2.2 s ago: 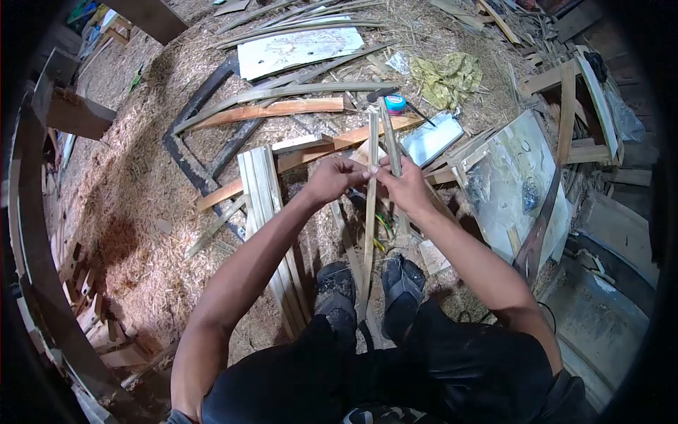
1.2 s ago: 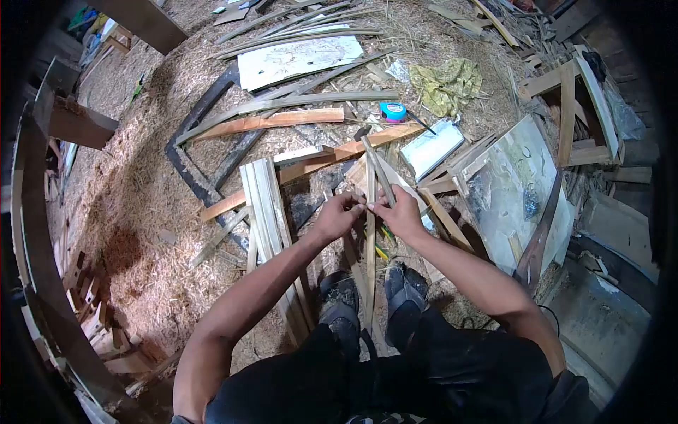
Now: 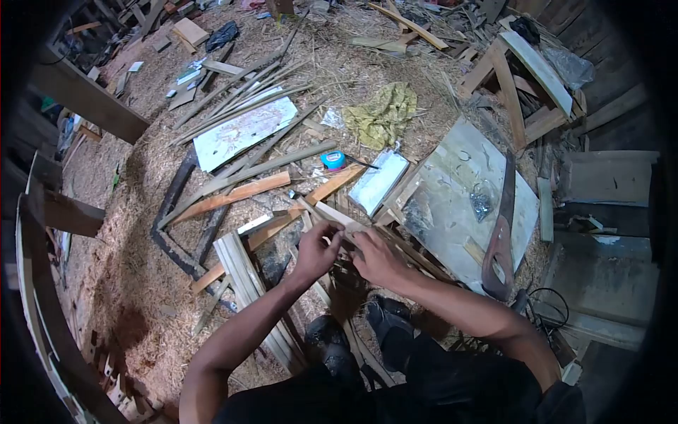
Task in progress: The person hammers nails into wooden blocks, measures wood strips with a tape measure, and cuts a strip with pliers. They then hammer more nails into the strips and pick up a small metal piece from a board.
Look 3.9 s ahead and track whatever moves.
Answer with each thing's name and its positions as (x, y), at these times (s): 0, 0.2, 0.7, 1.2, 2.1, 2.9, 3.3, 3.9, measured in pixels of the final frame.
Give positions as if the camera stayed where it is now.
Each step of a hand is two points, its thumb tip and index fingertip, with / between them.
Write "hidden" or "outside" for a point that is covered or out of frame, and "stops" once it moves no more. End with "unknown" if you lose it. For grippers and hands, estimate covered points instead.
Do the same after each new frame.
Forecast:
hammer with wooden handle: (321, 218) (338, 238) (338, 238) (338, 238) (338, 238) (338, 238) (338, 238) (322, 214)
small metal nail: hidden hidden hidden hidden hidden (339, 178) (273, 203) (255, 247)
left hand: (341, 234)/(340, 230) (350, 205)/(353, 196) (458, 184)/(458, 176) (481, 206)/(487, 193) (477, 206)/(481, 197) (346, 186)/(333, 177) (277, 206)/(272, 199) (251, 247)/(252, 242)
right hand: (355, 253)/(356, 236) (376, 238)/(376, 231) (480, 187)/(483, 182) (497, 201)/(497, 196) (493, 194)/(493, 192) (352, 181)/(354, 174) (299, 207)/(307, 198) (313, 211)/(322, 194)

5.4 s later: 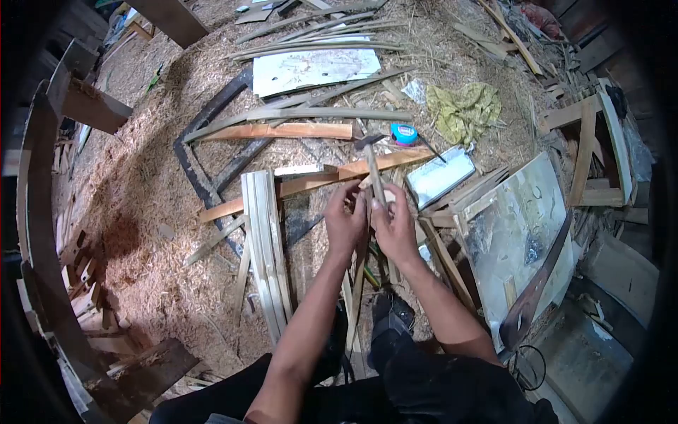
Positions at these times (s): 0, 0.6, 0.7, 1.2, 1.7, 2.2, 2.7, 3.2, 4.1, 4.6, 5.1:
hammer with wooden handle: (377, 189) (390, 198) (391, 199) (394, 201) (383, 160) (376, 160) (382, 212) (387, 221) stops
right hand: (376, 204)/(382, 191) (393, 225)/(400, 204) (393, 227)/(399, 207) (388, 231)/(398, 218) (371, 185)/(384, 173) (369, 185)/(380, 172) (387, 247)/(394, 223) (396, 260)/(402, 232) stops

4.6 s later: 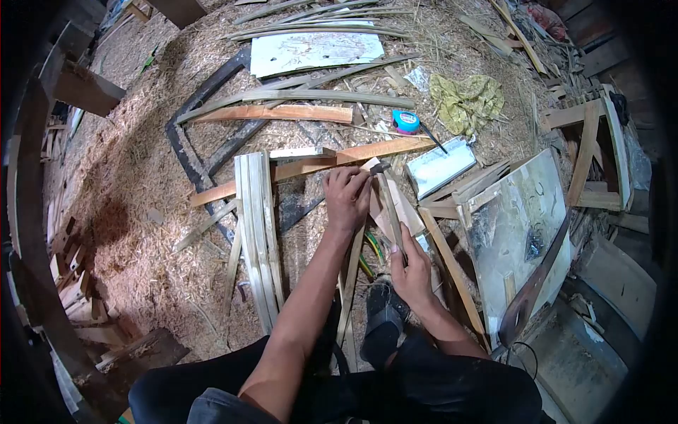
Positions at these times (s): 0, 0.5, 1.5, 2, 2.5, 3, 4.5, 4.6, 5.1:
hammer with wooden handle: (391, 212) (392, 208) (392, 210) (389, 211) (391, 208) (393, 207) (403, 207) (407, 199) (388, 186)
left hand: (369, 182)/(367, 175) (367, 181)/(366, 175) (368, 181)/(357, 168) (367, 180)/(357, 168) (368, 181)/(357, 171) (368, 182)/(357, 172) (368, 186)/(358, 171) (371, 184)/(359, 172) (368, 191)/(356, 187)
right hand: (397, 249)/(404, 224) (397, 249)/(405, 222) (401, 249)/(406, 222) (400, 250)/(404, 222) (402, 249)/(406, 221) (403, 246)/(409, 218) (408, 241)/(415, 215) (408, 235)/(417, 210) (391, 216)/(400, 190)

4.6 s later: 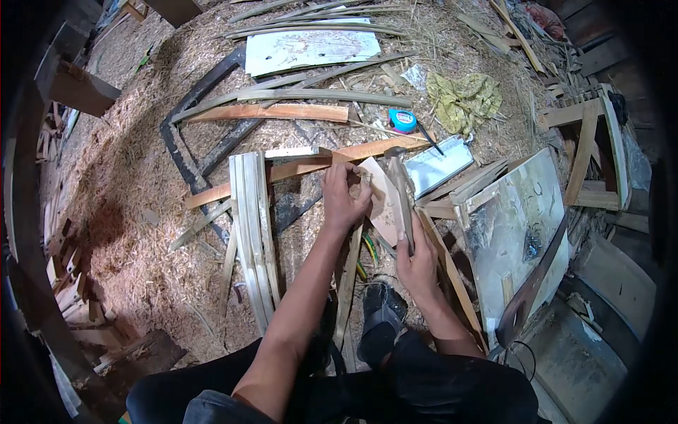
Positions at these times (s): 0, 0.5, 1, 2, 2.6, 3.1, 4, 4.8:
hammer with wooden handle: (404, 199) (385, 186) (384, 184) (378, 178) (374, 163) stops
single thin wood strip: (351, 261) (343, 268) (333, 261) (340, 259) (280, 244) (276, 185) (305, 195) (318, 222)
bundle of pale wood slats: (253, 238) (253, 238) (253, 238) (253, 238) (253, 238) (256, 252) (262, 197) (283, 227)
left hand: (367, 184)/(355, 172) (364, 191)/(351, 187) (339, 179)/(330, 164) (319, 168)/(335, 170) (260, 163)/(263, 172) (242, 184)/(239, 193) (238, 94)/(247, 98) (255, 149)/(263, 148)
right hand: (405, 235)/(414, 210) (387, 217)/(396, 190) (385, 214)/(394, 190) (344, 216)/(350, 200) (283, 169)/(291, 171) (303, 96)/(310, 104) (328, 102)/(328, 110) (308, 140)/(312, 145)

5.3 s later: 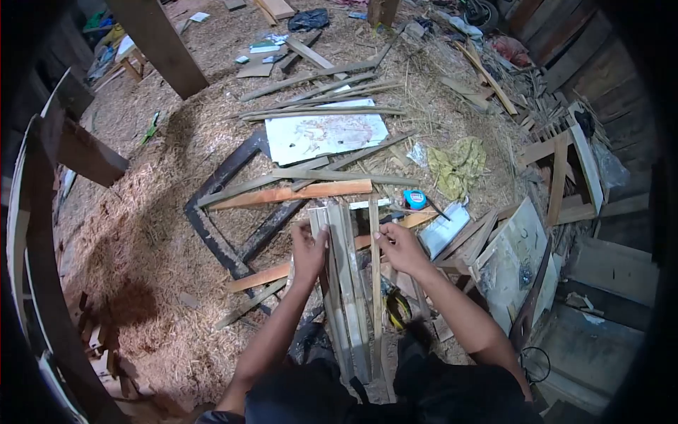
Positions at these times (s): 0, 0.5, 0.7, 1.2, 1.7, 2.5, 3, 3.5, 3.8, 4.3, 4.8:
hammer with wooden handle: (417, 284) (417, 284) (417, 284) (417, 284) (417, 284) (413, 257) (409, 247) (402, 237) (385, 238) (378, 238) (384, 233)
single thin wood strip: (377, 281) (366, 284) (366, 285) (367, 284) (366, 284) (368, 294) stops
left hand: (323, 229)/(314, 221) (345, 222)/(339, 202) (348, 220)/(340, 202) (352, 219)/(341, 202) (352, 220)/(341, 202) (353, 219)/(340, 201) (384, 253)/(385, 239) (357, 228)/(344, 204) (357, 227)/(345, 204) (356, 231)/(354, 221) (358, 230)/(354, 223)
right hand: (373, 233)/(376, 235) (360, 234)/(361, 234) (358, 233)/(358, 233) (359, 236)/(359, 234) (359, 238)/(359, 235) (381, 229)/(388, 223) (401, 238)/(407, 231) (393, 239)/(394, 228) (381, 246)/(383, 234) (383, 251)/(387, 232) (388, 249)/(391, 227)

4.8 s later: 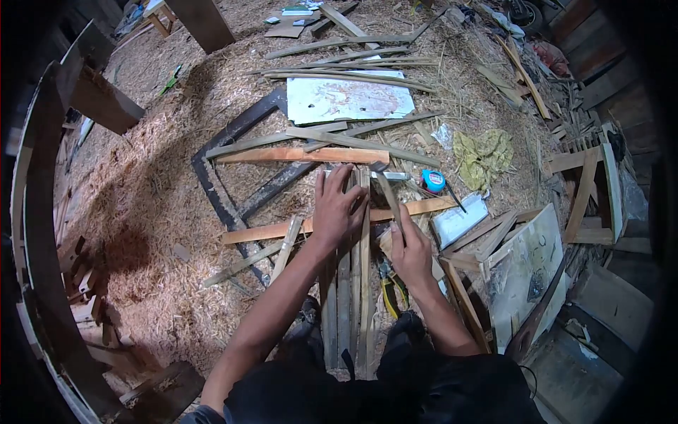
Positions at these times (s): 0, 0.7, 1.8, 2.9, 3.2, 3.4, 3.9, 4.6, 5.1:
left hand: (366, 201)/(364, 192) (365, 215)/(362, 184) (375, 240)/(367, 195) (377, 240)/(368, 195) unknown
right hand: (396, 226)/(403, 202) (372, 219)/(382, 208) (403, 239)/(406, 208) (397, 238)/(400, 205) (396, 239)/(402, 205) (395, 240)/(402, 212) (400, 250)/(406, 224) stops

